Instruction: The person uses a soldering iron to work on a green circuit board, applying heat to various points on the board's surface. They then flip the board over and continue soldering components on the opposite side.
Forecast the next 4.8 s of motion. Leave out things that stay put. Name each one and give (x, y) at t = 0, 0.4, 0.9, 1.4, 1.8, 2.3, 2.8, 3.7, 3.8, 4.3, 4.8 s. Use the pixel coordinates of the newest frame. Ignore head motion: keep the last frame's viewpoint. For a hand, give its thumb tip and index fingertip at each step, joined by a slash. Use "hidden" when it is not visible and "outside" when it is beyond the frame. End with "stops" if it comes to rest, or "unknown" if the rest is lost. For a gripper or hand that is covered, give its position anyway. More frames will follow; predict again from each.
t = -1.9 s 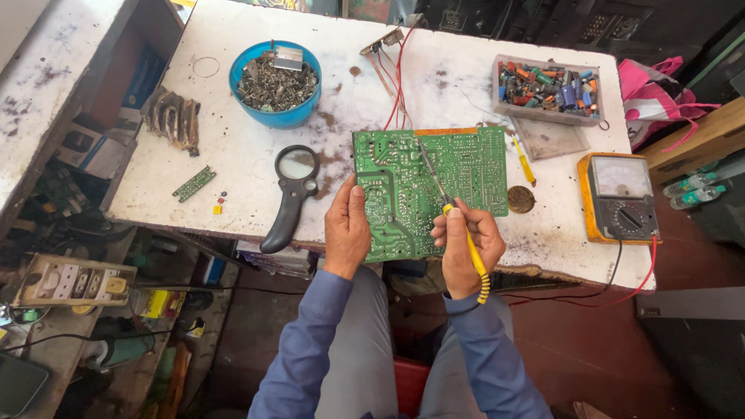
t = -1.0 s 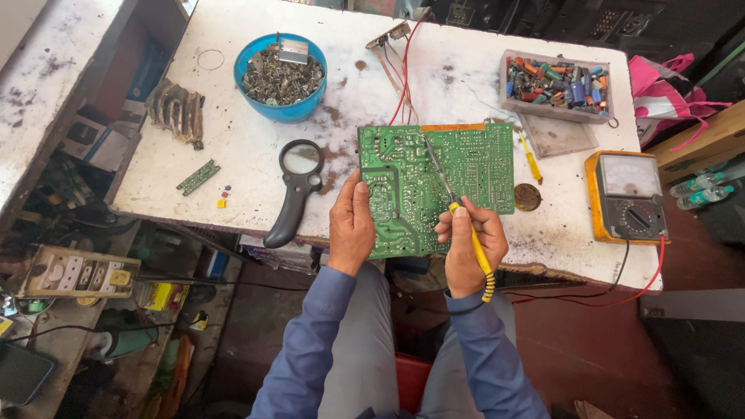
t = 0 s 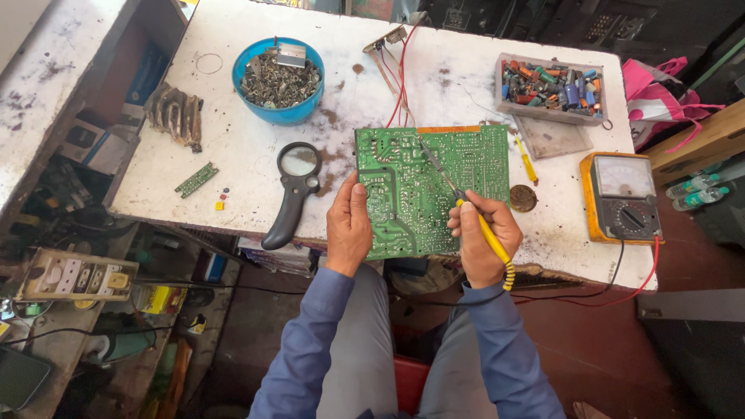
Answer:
yellow-handled soldering iron: (464, 207) (480, 198) (486, 195) (488, 197) (516, 222) (599, 311) (631, 316) (541, 230) (507, 217) (471, 195) (472, 196)
right hand: (467, 207)/(468, 196) (490, 195)/(483, 190) (497, 188)/(488, 190) (499, 187)/(490, 192) (527, 216)/(518, 220) (619, 314)/(601, 308) (655, 314)/(636, 309) (550, 227)/(547, 219) (513, 218)/(511, 206) (481, 191)/(474, 184) (482, 191)/(474, 185)

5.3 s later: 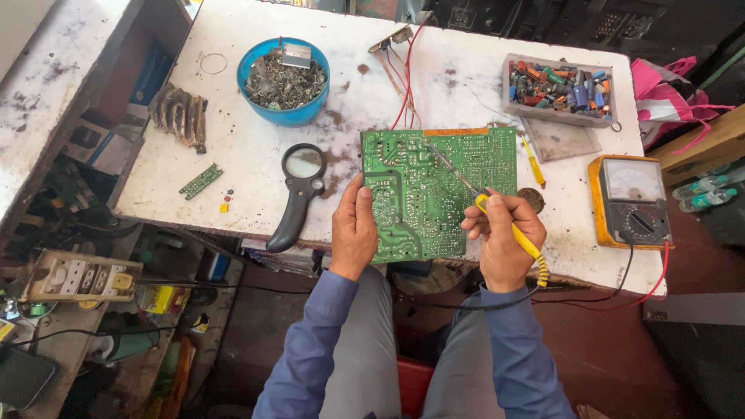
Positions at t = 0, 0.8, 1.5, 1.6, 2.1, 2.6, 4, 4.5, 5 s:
yellow-handled soldering iron: (484, 205) (461, 215) (471, 213) (473, 212) (476, 211) (480, 209) (474, 211) stops
right hand: (497, 200)/(487, 196) (464, 217)/(468, 203) (484, 211)/(475, 208) (486, 210)/(478, 207) (489, 209)/(480, 206) (496, 206)/(485, 209) (487, 209)/(480, 206) (490, 207)/(480, 209) (483, 207)/(474, 207)

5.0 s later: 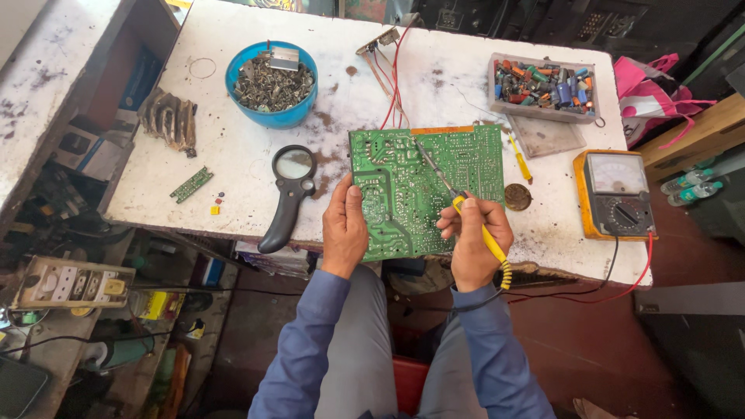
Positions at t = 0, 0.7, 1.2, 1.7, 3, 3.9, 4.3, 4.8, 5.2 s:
yellow-handled soldering iron: (461, 205) (620, 322) (645, 339) (636, 329) (626, 324) (628, 315) (613, 308) stops
large green circuit board: (424, 191) (419, 182) (416, 179) stops
right hand: (472, 202)/(464, 202) (641, 324)/(620, 320) (668, 342)/(658, 337) (645, 326)/(639, 322) (636, 318)/(630, 316) (637, 311)/(632, 310) (622, 302)/(617, 300) (626, 294)/(621, 294) (629, 300)/(622, 300)

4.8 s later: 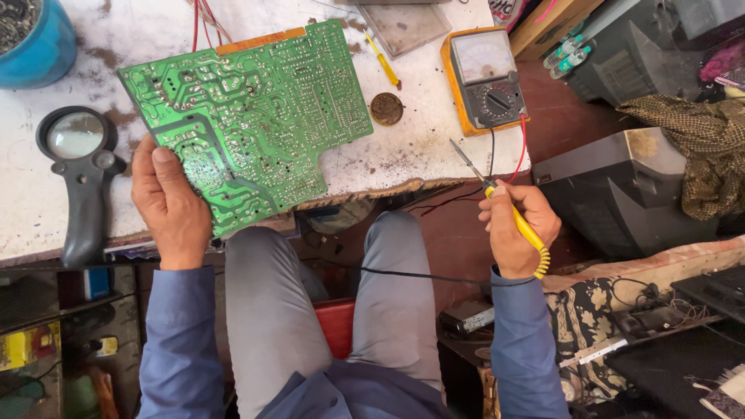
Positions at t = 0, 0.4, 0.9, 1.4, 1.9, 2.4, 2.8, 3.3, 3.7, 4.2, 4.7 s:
yellow-handled soldering iron: (494, 194) (494, 200) (489, 203) (470, 193) (366, 156) (356, 146) (353, 147) (354, 147) (353, 151) stops
large green circuit board: (250, 123) (250, 124) (251, 126) (259, 132) (270, 132) stops
left hand: (162, 150)/(173, 129) (162, 152)/(171, 129) (163, 152)/(173, 130) (174, 160)/(179, 136) stops
right hand: (499, 187)/(496, 188) (502, 193)/(497, 194) (497, 196)/(492, 197) (487, 186)/(475, 189) (381, 146)/(370, 151) (369, 135)/(360, 141) (366, 134)/(357, 140) (367, 136)/(356, 142) (366, 141)/(354, 148) stops

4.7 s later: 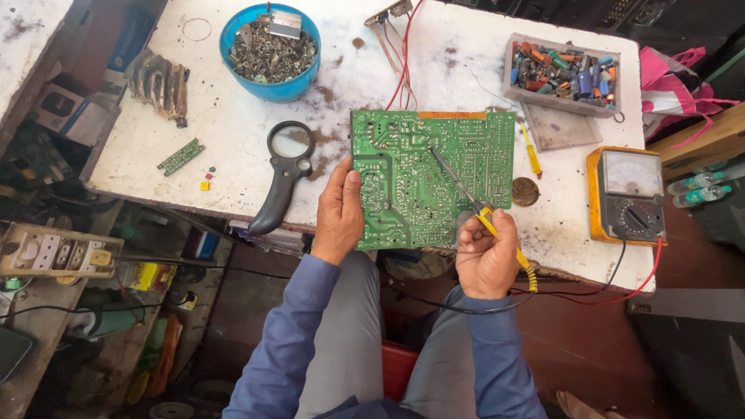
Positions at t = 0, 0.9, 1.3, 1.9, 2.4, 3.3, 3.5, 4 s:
yellow-handled soldering iron: (487, 218) (485, 217) (486, 218) (590, 269) (623, 321) (599, 309) (597, 308) (570, 266)
right hand: (504, 214)/(488, 216) (499, 214)/(487, 214) (502, 212)/(488, 215) (612, 269)/(601, 272) (634, 318)/(624, 320) (611, 305)/(603, 305) (609, 304)/(602, 303) (583, 268)/(574, 277)

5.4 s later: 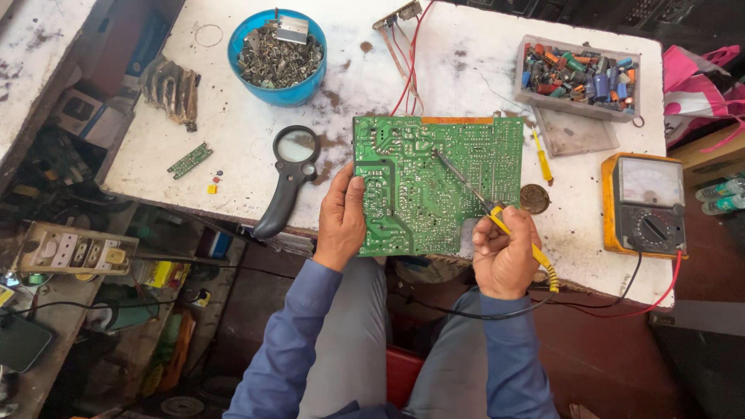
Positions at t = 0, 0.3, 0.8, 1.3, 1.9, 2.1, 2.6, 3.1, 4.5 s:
yellow-handled soldering iron: (498, 216) (496, 216) (498, 216) (496, 216) (494, 216) (494, 215) (494, 217) (500, 221) (490, 231)
right hand: (515, 210)/(505, 216) (514, 210)/(503, 216) (514, 211)/(503, 214) (512, 212)/(502, 215) (510, 212)/(500, 216) (512, 213)/(501, 214) (511, 212)/(501, 215) (515, 217)/(507, 218) (507, 226)/(495, 232)

